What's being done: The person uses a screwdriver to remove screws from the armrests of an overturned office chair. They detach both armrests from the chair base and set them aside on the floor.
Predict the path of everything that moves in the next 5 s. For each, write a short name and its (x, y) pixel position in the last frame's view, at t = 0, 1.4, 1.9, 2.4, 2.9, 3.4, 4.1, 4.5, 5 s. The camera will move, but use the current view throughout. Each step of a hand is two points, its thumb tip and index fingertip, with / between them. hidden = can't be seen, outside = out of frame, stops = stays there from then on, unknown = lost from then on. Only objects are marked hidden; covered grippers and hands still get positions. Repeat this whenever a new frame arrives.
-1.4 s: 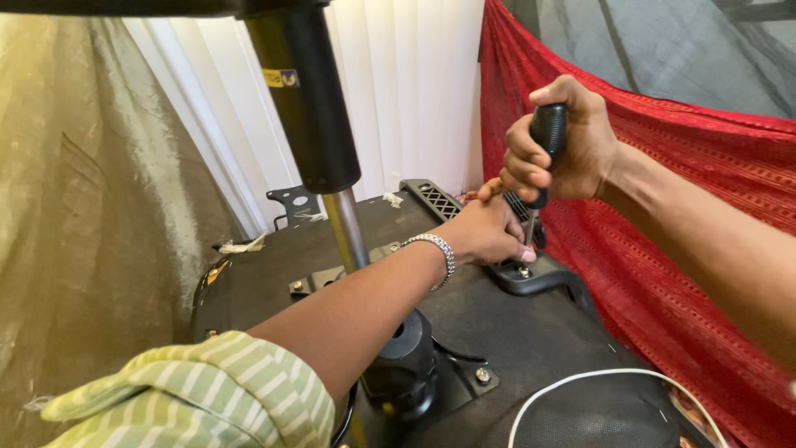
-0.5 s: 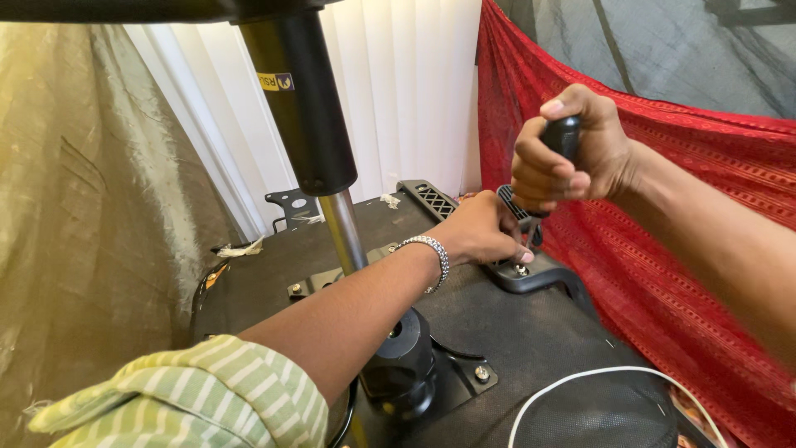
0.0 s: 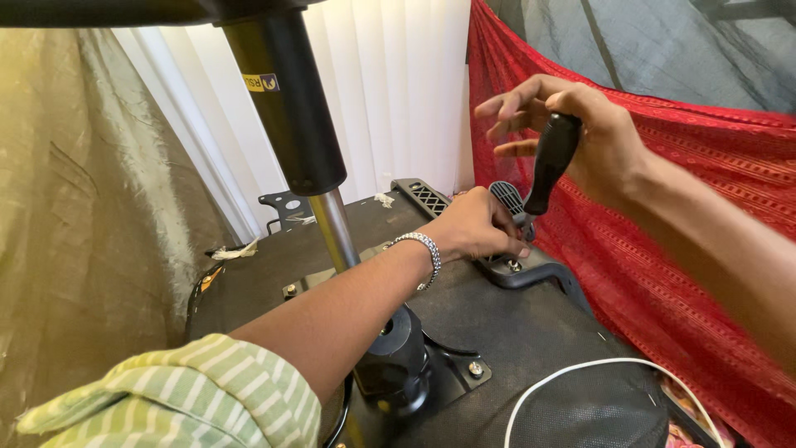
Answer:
black-handled screwdriver: (541, 189) (524, 188) (517, 194) (529, 186) (535, 180) (526, 188) (533, 192) (537, 189) (556, 194)
left hand: (522, 255)/(512, 246) (528, 257)/(517, 248) (523, 251)/(504, 222) (521, 249)/(512, 238) (521, 253)/(515, 240) (521, 249)/(507, 228) (526, 249)/(512, 235) (528, 249)/(519, 237) (532, 247)/(522, 232)
right hand: (551, 98)/(509, 120) (527, 94)/(509, 145) (494, 113)/(509, 155) (539, 85)/(521, 118) (576, 116)/(536, 159) (514, 99)/(523, 163) (529, 100)/(544, 161) (553, 89)/(534, 128) (629, 99)/(577, 153)

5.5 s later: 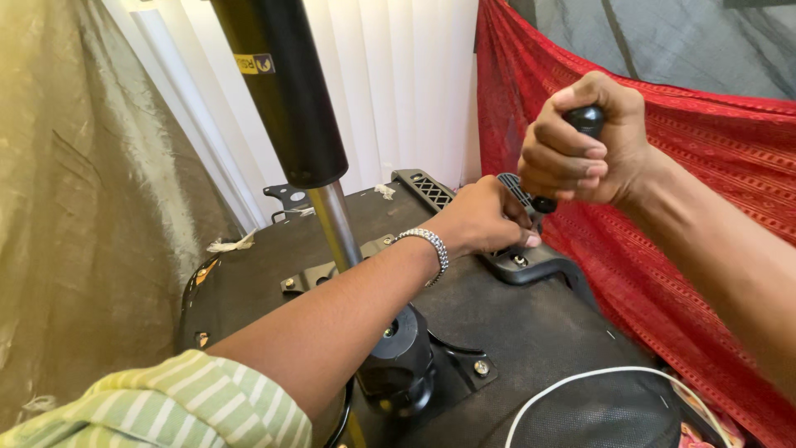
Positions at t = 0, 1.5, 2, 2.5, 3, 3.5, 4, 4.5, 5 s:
black-handled screwdriver: (550, 193) (542, 185) (542, 186) (541, 181) (548, 188) (536, 185) (550, 179) (532, 190) (538, 191)
left hand: (534, 244)/(525, 232) (544, 237)/(525, 223) (533, 241)/(519, 230) (541, 234)/(532, 222) (550, 236)/(533, 234) (538, 238)/(522, 234) (540, 230)/(534, 237) (545, 242)/(536, 224) (542, 234)/(527, 230)
right hand: (563, 85)/(602, 140) (557, 65)/(555, 120) (555, 89)/(579, 143) (547, 69)/(527, 122) (598, 77)/(569, 129) (516, 78)/(569, 117) (541, 76)/(550, 124) (537, 69)/(531, 126) (548, 77)/(553, 137)

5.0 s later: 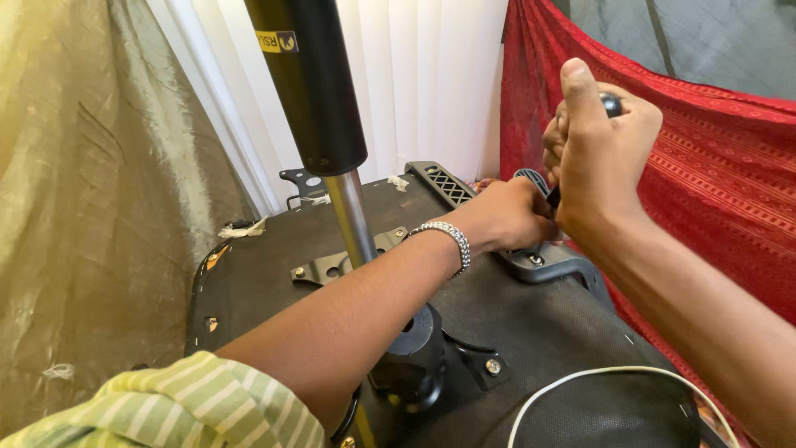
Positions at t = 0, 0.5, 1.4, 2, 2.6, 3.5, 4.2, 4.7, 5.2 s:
left hand: (557, 236)/(541, 232) (562, 232)/(545, 229) (563, 230)/(537, 223) (557, 226)/(538, 223) (549, 226)/(528, 220) (555, 232)/(538, 223) (552, 233)/(537, 228) (549, 232)/(528, 224) (554, 237)/(530, 226)
right hand: (575, 74)/(576, 136) (569, 83)/(594, 140) (589, 68)/(588, 112) (532, 62)/(588, 117) (572, 78)/(600, 124) (561, 70)/(577, 123) (564, 65)/(592, 118) (534, 95)/(547, 128) (566, 63)/(560, 131)

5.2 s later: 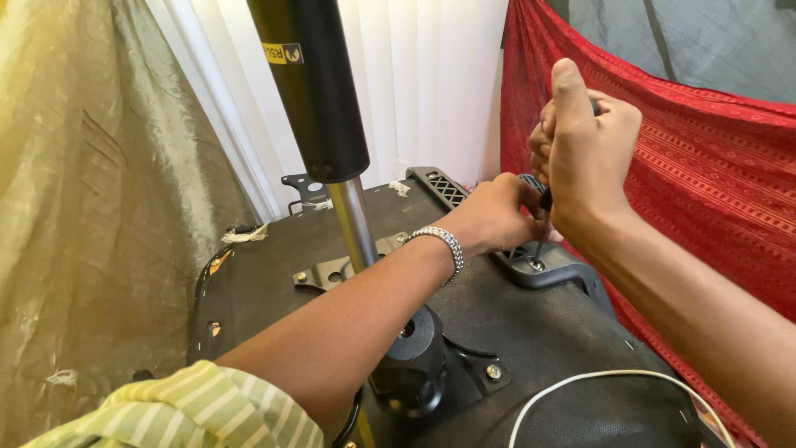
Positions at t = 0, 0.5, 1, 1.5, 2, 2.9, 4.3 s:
black-handled screwdriver: (549, 192) (548, 187) (560, 177) (546, 192) (568, 114) (552, 194) (563, 187)
left hand: (554, 240)/(531, 229) (549, 233)/(533, 225) (548, 233)/(546, 219) (546, 239)/(533, 225) (545, 238)/(535, 225) (550, 239)/(535, 226) (554, 236)/(541, 222)
right hand: (566, 65)/(560, 134) (537, 67)/(592, 125) (559, 59)/(562, 119) (526, 101)/(589, 130) (541, 58)/(538, 134) (598, 67)/(567, 128) (581, 63)/(589, 129)

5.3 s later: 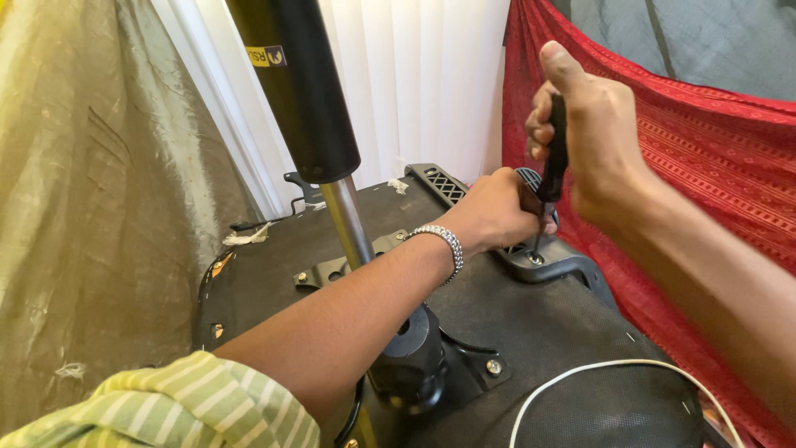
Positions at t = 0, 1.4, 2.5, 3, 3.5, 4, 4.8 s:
black-handled screwdriver: (553, 174) (553, 177) (550, 180) (548, 176) (544, 189) (549, 180) (554, 178)
right hand: (553, 47)/(549, 109) (552, 55)/(552, 120) (528, 69)/(575, 111) (538, 56)/(535, 124) (523, 78)/(565, 133) (544, 69)/(543, 123) (538, 66)/(541, 115)

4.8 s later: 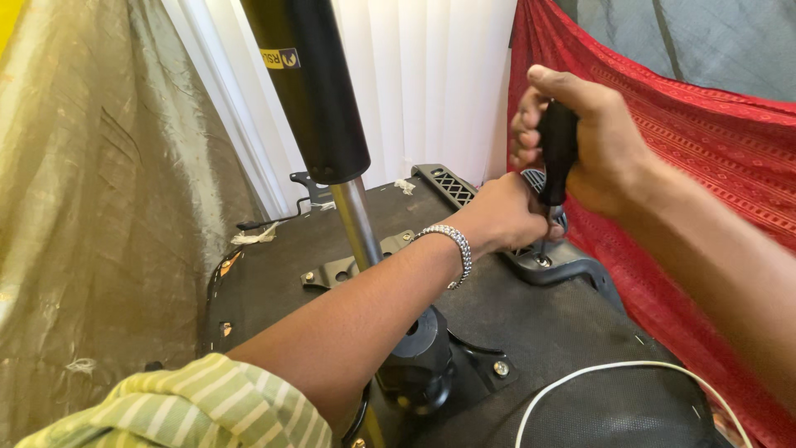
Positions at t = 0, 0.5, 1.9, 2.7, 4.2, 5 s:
black-handled screwdriver: (556, 179) (554, 189) (555, 191) (551, 188) (559, 219) (569, 208)
left hand: (559, 236)/(539, 228) (558, 237)/(538, 221) (559, 242)/(544, 231) (560, 243)/(545, 225) (567, 258)/(551, 251) (571, 259)/(551, 247)
right hand: (540, 68)/(543, 117) (544, 74)/(578, 132) (552, 61)/(558, 133) (531, 84)/(565, 128) (579, 104)/(565, 158) (575, 85)/(579, 147)

